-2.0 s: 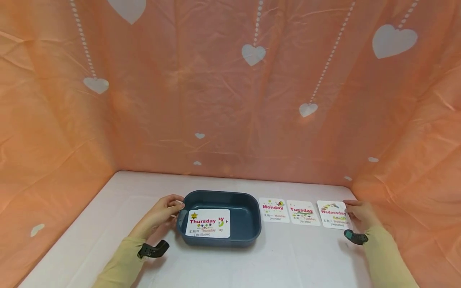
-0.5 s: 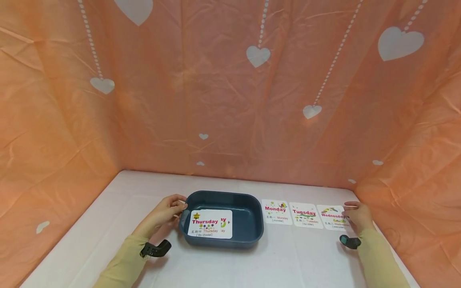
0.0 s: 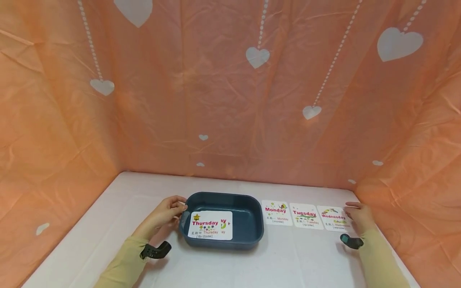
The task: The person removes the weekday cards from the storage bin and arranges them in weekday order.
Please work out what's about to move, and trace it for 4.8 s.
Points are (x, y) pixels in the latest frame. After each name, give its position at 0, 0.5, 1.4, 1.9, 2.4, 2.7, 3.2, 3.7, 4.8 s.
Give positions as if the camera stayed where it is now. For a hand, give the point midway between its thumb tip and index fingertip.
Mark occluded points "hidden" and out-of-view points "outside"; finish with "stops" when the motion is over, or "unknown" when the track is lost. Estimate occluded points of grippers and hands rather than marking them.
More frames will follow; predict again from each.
right hand: (343, 206) (337, 199) (293, 184) (263, 188) (233, 196) (222, 199) (217, 207) stops

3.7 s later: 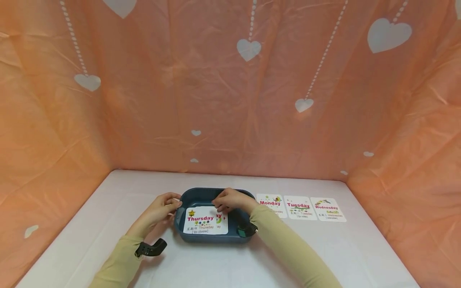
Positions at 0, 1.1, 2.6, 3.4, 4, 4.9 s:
Thursday flashcard: (200, 221) (199, 221) (199, 219) (199, 218) (208, 211) (237, 197)
right hand: (210, 205) (210, 204) (209, 203) (208, 206) (217, 199) (248, 184)

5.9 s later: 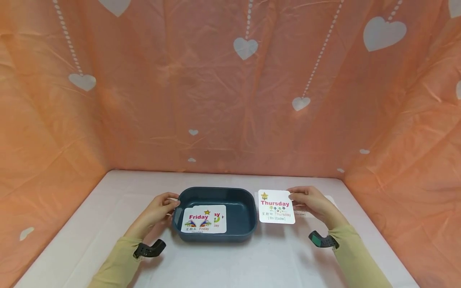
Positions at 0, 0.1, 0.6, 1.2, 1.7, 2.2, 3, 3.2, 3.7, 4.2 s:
Thursday flashcard: (276, 206) (278, 209) (286, 221) (279, 231) (279, 232) (277, 234) stops
right hand: (285, 195) (287, 197) (293, 209) (285, 220) (286, 220) stops

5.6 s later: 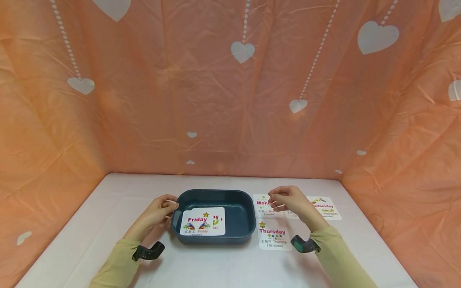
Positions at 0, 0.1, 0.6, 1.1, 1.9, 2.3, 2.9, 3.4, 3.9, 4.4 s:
right hand: (267, 197) (263, 196) (236, 195) (217, 199) (208, 207) (206, 207) (206, 204) (206, 205) (209, 210) (209, 213)

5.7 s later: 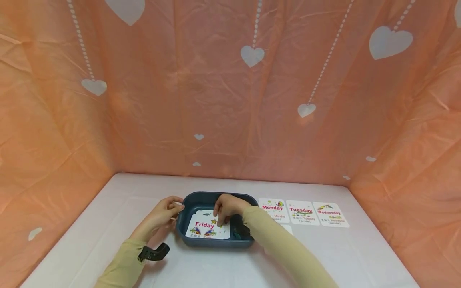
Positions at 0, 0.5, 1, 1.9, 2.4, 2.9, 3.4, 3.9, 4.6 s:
Friday flashcard: (205, 226) (204, 226) (205, 226) (204, 226) (205, 224) (205, 223) (218, 205) (242, 197) (287, 202)
right hand: (214, 222) (215, 220) (215, 218) (215, 221) (216, 219) (216, 215) (227, 194) (250, 183) (295, 190)

